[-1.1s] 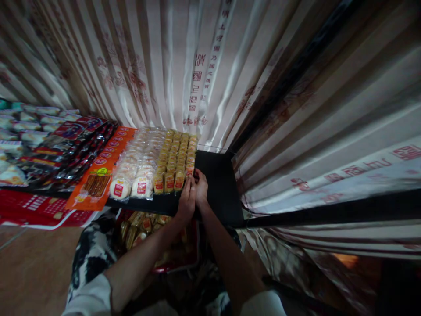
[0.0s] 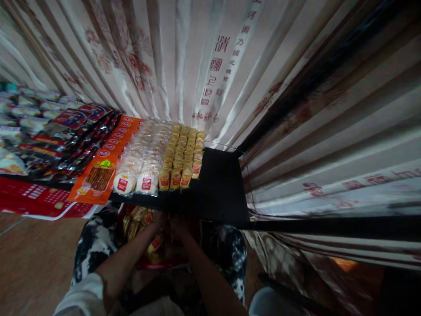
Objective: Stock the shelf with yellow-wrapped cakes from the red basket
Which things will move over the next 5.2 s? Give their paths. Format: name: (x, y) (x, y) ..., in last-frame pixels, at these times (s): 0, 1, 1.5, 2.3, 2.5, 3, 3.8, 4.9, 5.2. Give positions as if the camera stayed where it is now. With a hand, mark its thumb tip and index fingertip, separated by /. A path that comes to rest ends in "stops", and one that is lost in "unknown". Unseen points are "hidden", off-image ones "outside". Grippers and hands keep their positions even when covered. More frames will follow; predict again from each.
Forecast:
yellow-wrapped cake: hidden hidden hidden (191, 217) (199, 207) (202, 181) (195, 176) stops
right hand: (171, 219)/(167, 214) (173, 216)/(168, 213) (176, 224)/(172, 217) (196, 224)/(199, 208) (201, 218)/(201, 207) (205, 186)/(205, 182) (198, 177)/(199, 175) (161, 238)/(155, 236) (159, 239)/(153, 237)

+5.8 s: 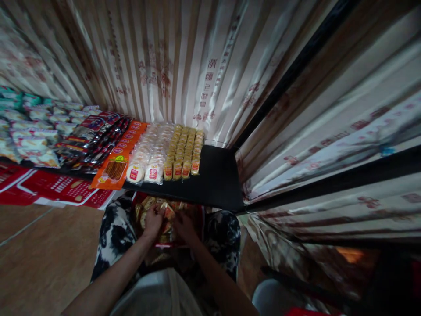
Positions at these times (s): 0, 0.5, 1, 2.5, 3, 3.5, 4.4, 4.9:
yellow-wrapped cake: (168, 212) (184, 207) (211, 187) (207, 141) stops
left hand: (163, 207)/(162, 205) (181, 208)/(177, 201) (209, 194)/(204, 190) unknown
right hand: (172, 216)/(171, 212) (194, 210)/(194, 203) (212, 190)/(213, 186) (209, 146)/(209, 145) (210, 146)/(210, 146) (216, 164)/(215, 159) unknown

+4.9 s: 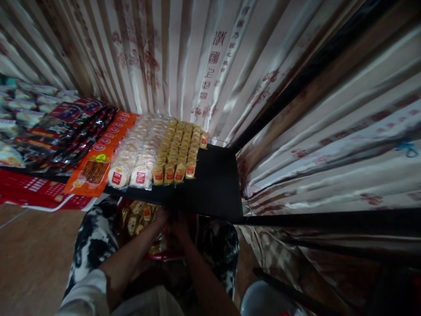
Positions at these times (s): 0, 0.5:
right hand: (172, 217)/(173, 207) (170, 221)/(167, 213)

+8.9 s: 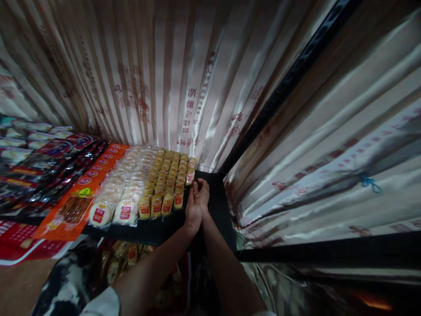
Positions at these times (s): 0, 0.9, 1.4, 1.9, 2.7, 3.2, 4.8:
yellow-wrapped cake: hidden hidden hidden (169, 268) (195, 197) (190, 181) (188, 183)

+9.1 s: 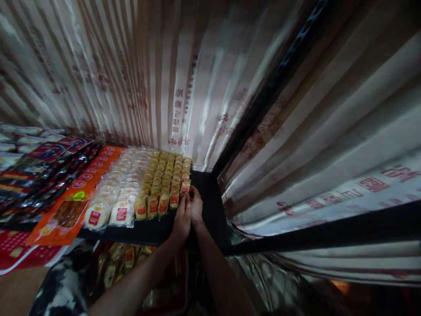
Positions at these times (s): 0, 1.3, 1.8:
right hand: (187, 192)/(189, 186) (194, 184)/(191, 181) (193, 164)/(185, 164)

